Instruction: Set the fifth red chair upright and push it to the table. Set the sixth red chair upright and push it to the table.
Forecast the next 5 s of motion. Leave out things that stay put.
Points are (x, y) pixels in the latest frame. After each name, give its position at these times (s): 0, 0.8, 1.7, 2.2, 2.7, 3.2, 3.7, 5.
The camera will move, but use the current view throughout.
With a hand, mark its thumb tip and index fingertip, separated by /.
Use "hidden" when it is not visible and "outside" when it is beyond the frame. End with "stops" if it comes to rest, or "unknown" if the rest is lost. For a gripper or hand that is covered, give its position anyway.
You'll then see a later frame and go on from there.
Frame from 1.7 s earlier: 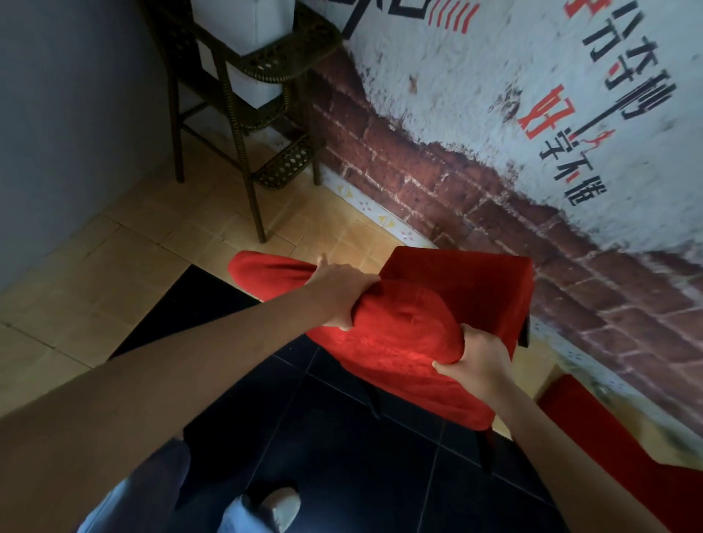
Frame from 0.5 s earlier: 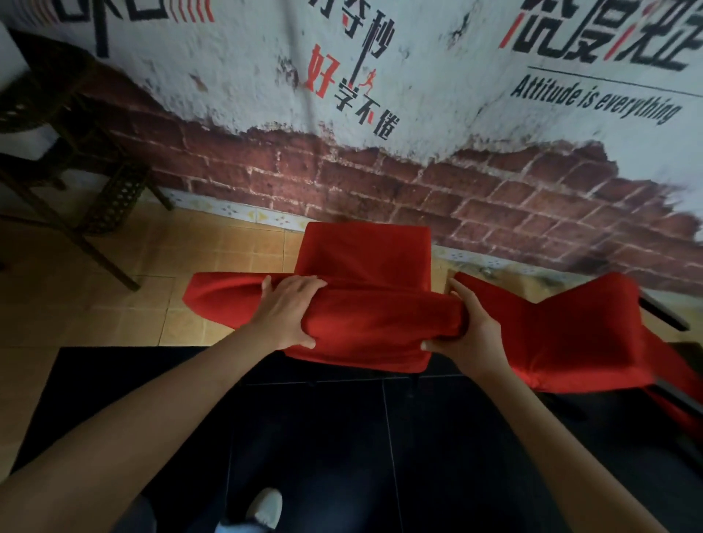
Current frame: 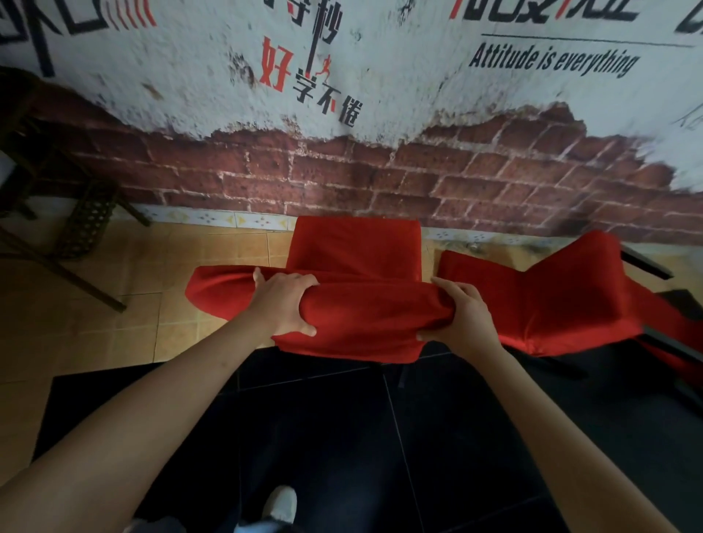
red fabric-covered chair: (346, 295) (351, 324) (322, 350) (282, 377) (292, 377) (290, 379) (299, 307) (299, 307)
left hand: (320, 335)/(319, 286) (324, 362)/(330, 312) (291, 405)/(293, 350) (247, 440)/(255, 376) (261, 417)/(278, 352) (276, 425)/(299, 350) (420, 435)/(429, 369) (559, 312)/(551, 282)
right hand: (414, 340)/(433, 277) (406, 412)/(431, 358) (380, 455)/(407, 393) (348, 492)/(381, 419) (350, 481)/(389, 412) (366, 508)/(428, 441) (483, 518)/(530, 456) (602, 354)/(622, 334)

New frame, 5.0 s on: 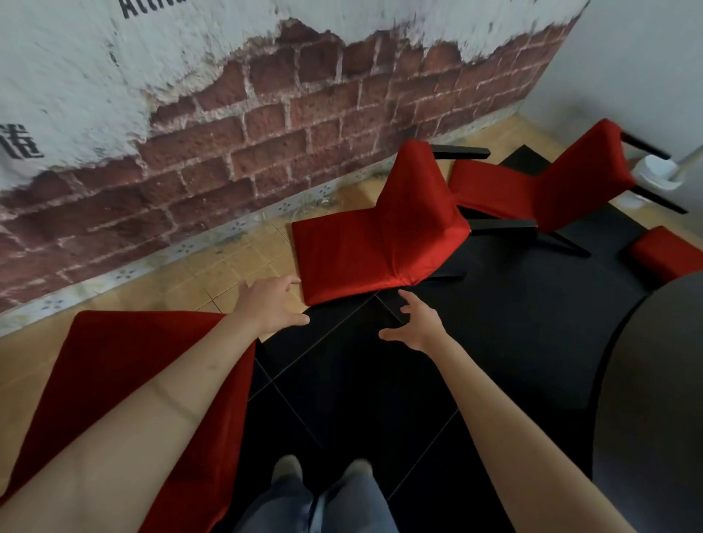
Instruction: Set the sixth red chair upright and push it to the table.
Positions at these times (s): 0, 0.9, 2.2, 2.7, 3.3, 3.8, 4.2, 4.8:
left hand: (311, 315)/(300, 276) (359, 250)/(342, 234) (346, 291)/(321, 294) (348, 284)/(321, 298) (346, 279)/(324, 302) (347, 280)/(327, 298) (347, 279)/(330, 295) (340, 279)/(321, 300)
right hand: (378, 332)/(401, 288) (395, 255)/(404, 236) (369, 286)/(390, 279) (367, 279)/(394, 283) (364, 276)/(394, 287) stops

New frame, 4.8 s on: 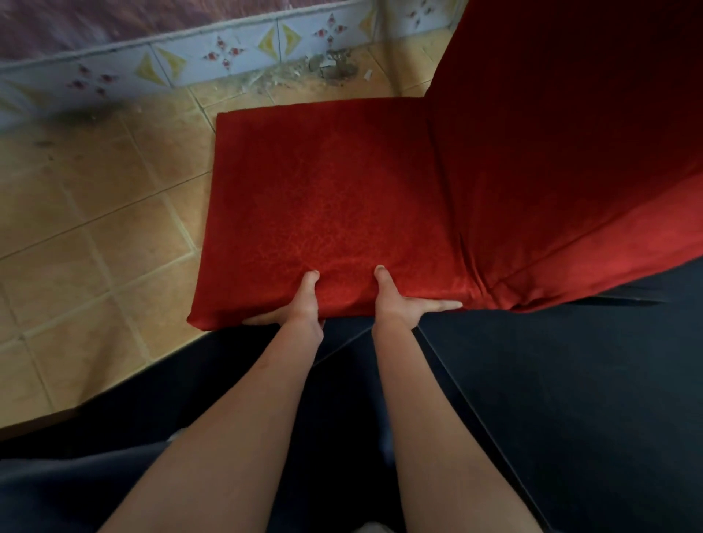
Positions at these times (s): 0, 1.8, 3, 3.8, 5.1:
red fabric-covered chair: (450, 198) (432, 289) (451, 175) (443, 143) (465, 130)
left hand: (318, 268)/(260, 311) (160, 350)/(111, 449) (196, 58)/(155, 150) (45, 10)/outside outside
right hand: (376, 266)/(457, 308) (271, 344)/(395, 424) (291, 47)/(472, 63) outside/(466, 7) (154, 108)/(212, 23)

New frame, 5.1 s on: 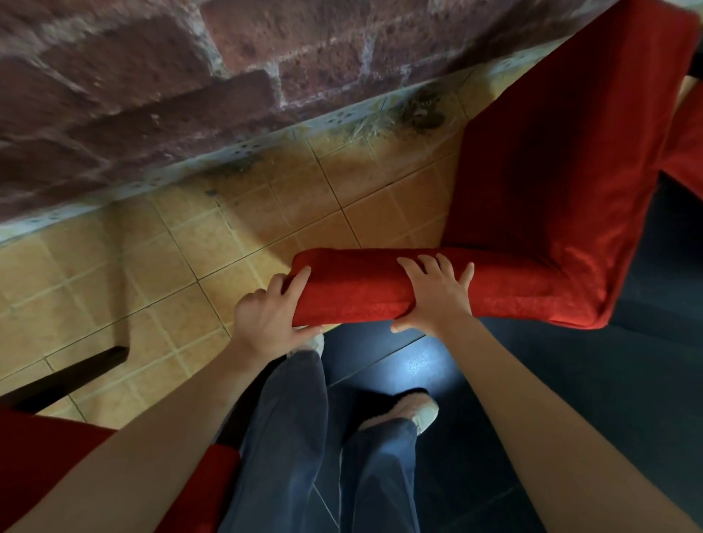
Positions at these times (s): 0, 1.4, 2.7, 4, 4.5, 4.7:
red fabric-covered chair: (522, 247) (526, 246) (691, 250) outside outside outside
left hand: (321, 337)/(296, 279) (311, 320)/(299, 270) (367, 369)/(309, 253) unknown
right hand: (388, 327)/(400, 253) (408, 309)/(425, 277) (535, 320)/(561, 271) outside outside outside

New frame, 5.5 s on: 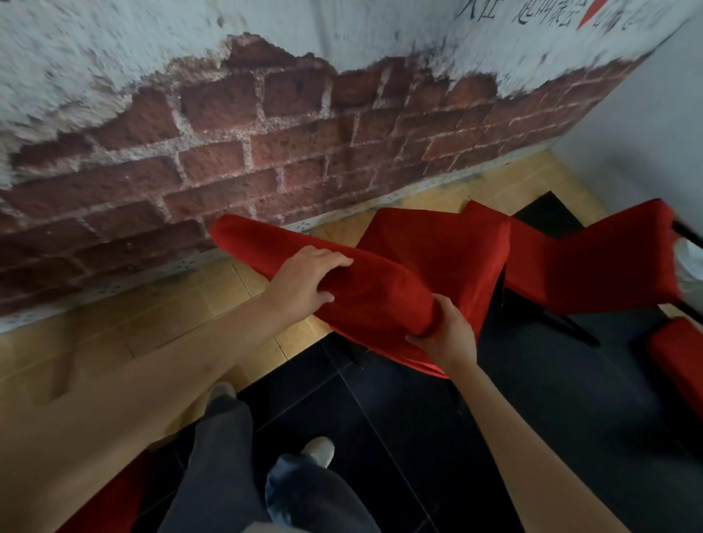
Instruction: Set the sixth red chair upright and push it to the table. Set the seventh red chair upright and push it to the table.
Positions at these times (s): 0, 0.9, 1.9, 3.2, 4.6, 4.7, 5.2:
red fabric-covered chair: (395, 280) (425, 301) (430, 332) (388, 336) (325, 345) stops
left hand: (335, 298)/(349, 256) (377, 333)/(408, 292) (424, 387)/(458, 346) (339, 443)/(356, 399) outside/(380, 453) outside/(416, 467) outside/(622, 532)
right hand: (404, 338)/(427, 298) (501, 397)/(559, 339) (500, 504)/(540, 464) outside/(457, 512) outside outside outside

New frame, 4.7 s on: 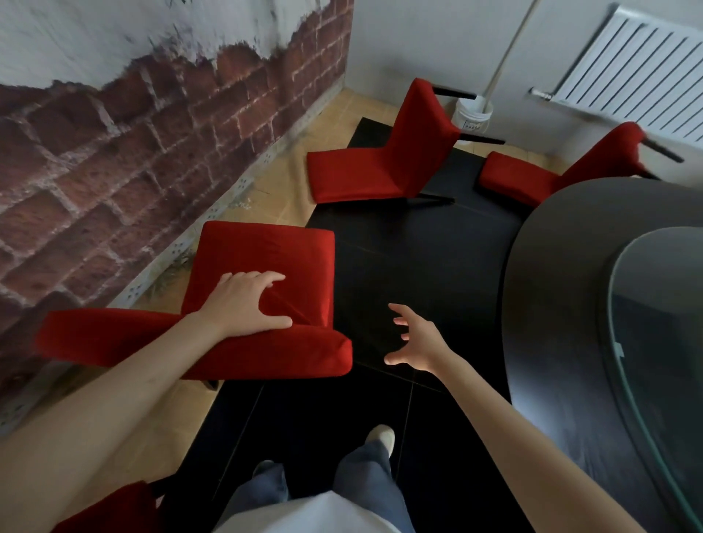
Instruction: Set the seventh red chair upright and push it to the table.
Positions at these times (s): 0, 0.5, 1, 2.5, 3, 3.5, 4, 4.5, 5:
left hand: (294, 318)/(286, 273) (430, 260)/(418, 235) (481, 241)/(470, 221) (424, 105)/(414, 96) (401, 101)/(388, 97) (369, 128)/(356, 128) (364, 175)/(351, 175) (355, 190)/(338, 190) (353, 188)/(333, 195)
right hand: (386, 359)/(391, 302) (478, 297)/(488, 257) (522, 276)/(533, 248) (454, 117)/(458, 106) (430, 110)/(432, 102) (395, 126)/(401, 125) (385, 174)/(391, 171) (378, 188)/(389, 183) (375, 189)/(389, 186)

